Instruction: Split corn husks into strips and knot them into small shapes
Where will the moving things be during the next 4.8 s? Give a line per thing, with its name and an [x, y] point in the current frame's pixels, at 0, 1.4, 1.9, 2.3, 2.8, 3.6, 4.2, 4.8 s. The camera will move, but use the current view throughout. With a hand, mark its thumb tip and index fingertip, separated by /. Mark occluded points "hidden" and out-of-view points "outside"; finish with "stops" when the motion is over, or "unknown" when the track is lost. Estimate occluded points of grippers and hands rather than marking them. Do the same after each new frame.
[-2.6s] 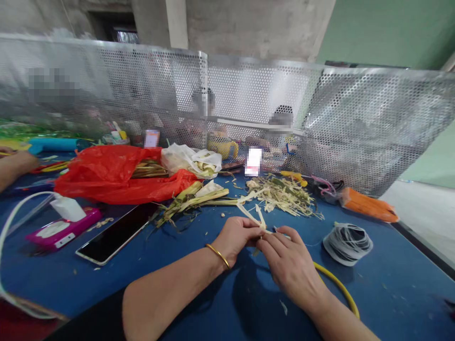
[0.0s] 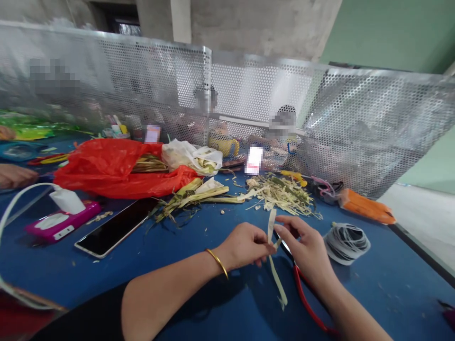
knotted corn husk strips: [272, 246] [267, 226] [265, 225] [267, 231] stops
left hand: [279, 248]/[270, 258] [270, 227]/[273, 230] [272, 228]/[270, 230] [272, 234]/[272, 233] [275, 232]/[269, 235] [272, 237]/[265, 230] stops
right hand: [275, 225]/[274, 224] [275, 234]/[271, 239] [260, 249]/[251, 245] [277, 229]/[278, 236] [271, 227]/[273, 236] [275, 231]/[272, 237] [271, 229]/[277, 240] [272, 228]/[276, 239]

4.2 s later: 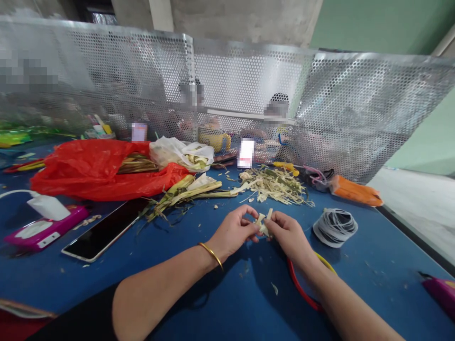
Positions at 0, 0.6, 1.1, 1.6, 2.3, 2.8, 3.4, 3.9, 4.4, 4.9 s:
knotted corn husk strips: [263, 224] [261, 222] [260, 219] [262, 222] [260, 223] [260, 223] [262, 228] [266, 244] [268, 240] [261, 228]
left hand: [266, 226]/[258, 220] [266, 224]/[259, 220] [257, 220]/[256, 219] [261, 222]/[260, 220] [260, 226]/[260, 222] [260, 228]/[259, 227] [264, 229]/[265, 234] [267, 244]/[263, 251] [268, 247]/[272, 252] [271, 229]/[265, 237]
right hand: [263, 219]/[270, 229] [264, 218]/[269, 228] [265, 217]/[264, 216] [268, 212]/[269, 224] [265, 225]/[267, 234] [263, 224]/[266, 232] [263, 221]/[264, 228] [262, 228]/[266, 234] [267, 212]/[273, 226] [268, 210]/[269, 220]

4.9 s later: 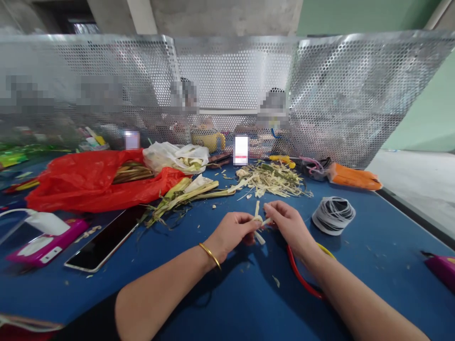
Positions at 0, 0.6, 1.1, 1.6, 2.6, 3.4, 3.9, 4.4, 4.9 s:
knotted corn husk strips: [259, 223] [255, 220] [252, 213] [250, 212] [250, 214] [260, 236] [265, 239] [254, 218] [246, 205]
left hand: [268, 222]/[263, 232] [263, 219]/[260, 227] [260, 218]/[257, 221] [259, 211]/[256, 212] [260, 210]/[254, 217] [272, 233]/[266, 245] [270, 242]/[269, 254] [264, 214]/[259, 227] [248, 196]/[251, 209]
right hand: [264, 205]/[267, 214] [263, 216]/[256, 210] [250, 234]/[249, 236] [252, 241]/[245, 244] [257, 224]/[264, 237] [256, 218]/[256, 221] [259, 215]/[265, 224] [256, 205]/[257, 217] [270, 189]/[270, 195]

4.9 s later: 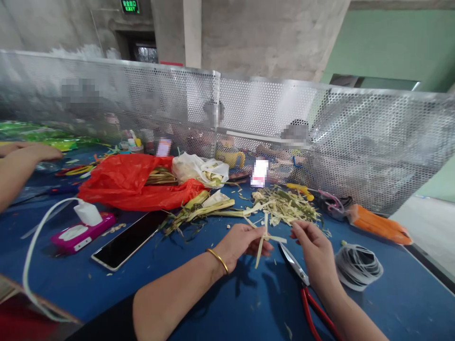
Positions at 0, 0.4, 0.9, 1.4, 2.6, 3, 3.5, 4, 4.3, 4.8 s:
knotted corn husk strips: [265, 236] [264, 231] [263, 232] [264, 236] [269, 242] [267, 244] [266, 246] [272, 264] [271, 263] [267, 249]
left hand: [269, 228]/[269, 241] [277, 239]/[274, 240] [269, 235]/[268, 232] [273, 235]/[267, 239] [275, 237]/[274, 239] [274, 241]/[271, 245] [277, 240]/[271, 249] [282, 261]/[279, 271] [281, 262]/[274, 275] [269, 244]/[270, 256]
right hand: [291, 224]/[289, 229] [262, 245]/[263, 263] [276, 237]/[276, 230] [267, 247]/[272, 264] [274, 240]/[270, 250] [271, 245]/[265, 240] [278, 234]/[279, 243] [268, 243]/[268, 250] [273, 240]/[275, 248] [278, 245]/[277, 247]

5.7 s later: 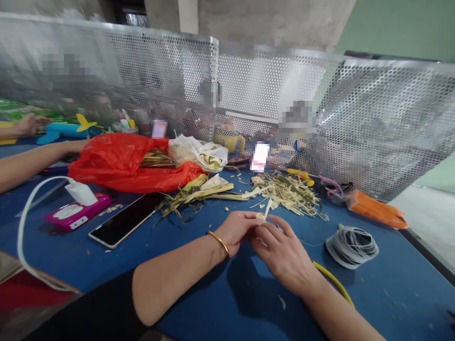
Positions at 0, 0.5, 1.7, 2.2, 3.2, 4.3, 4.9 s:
knotted corn husk strips: [262, 217] [268, 227] [268, 231] [266, 221] [261, 218] [264, 224] [268, 221]
left hand: [272, 223]/[270, 221] [277, 227]/[273, 225] [272, 232]/[273, 233] [271, 223]/[265, 219] stops
right hand: [256, 242]/[251, 246] [269, 220]/[271, 231] [268, 224]/[273, 234] [273, 216]/[272, 222] [264, 231]/[259, 230] [281, 216]/[276, 213] [274, 215]/[274, 233]

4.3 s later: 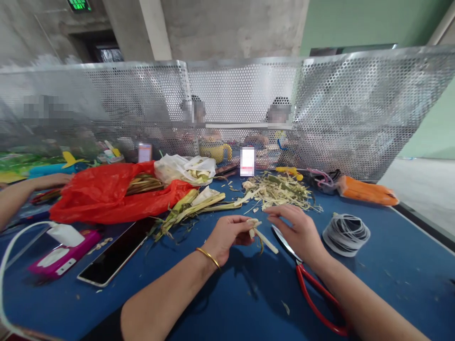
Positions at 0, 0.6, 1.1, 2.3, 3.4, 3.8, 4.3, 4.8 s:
knotted corn husk strips: [255, 228] [257, 225] [254, 226] [263, 239] [257, 231] [258, 232] [256, 229] [256, 224]
left hand: [260, 223]/[257, 225] [261, 219]/[256, 222] [255, 222]/[255, 222] [266, 239]/[266, 236] [265, 228]/[259, 237] [264, 230]/[258, 237] [262, 229]/[257, 235] [259, 225]/[256, 232]
right hand: [270, 217]/[265, 215] [261, 218]/[265, 236] [257, 224]/[264, 241] [260, 225]/[265, 233] [259, 223]/[264, 231] [260, 226]/[262, 234] [266, 221]/[266, 227] [254, 242]/[250, 240]

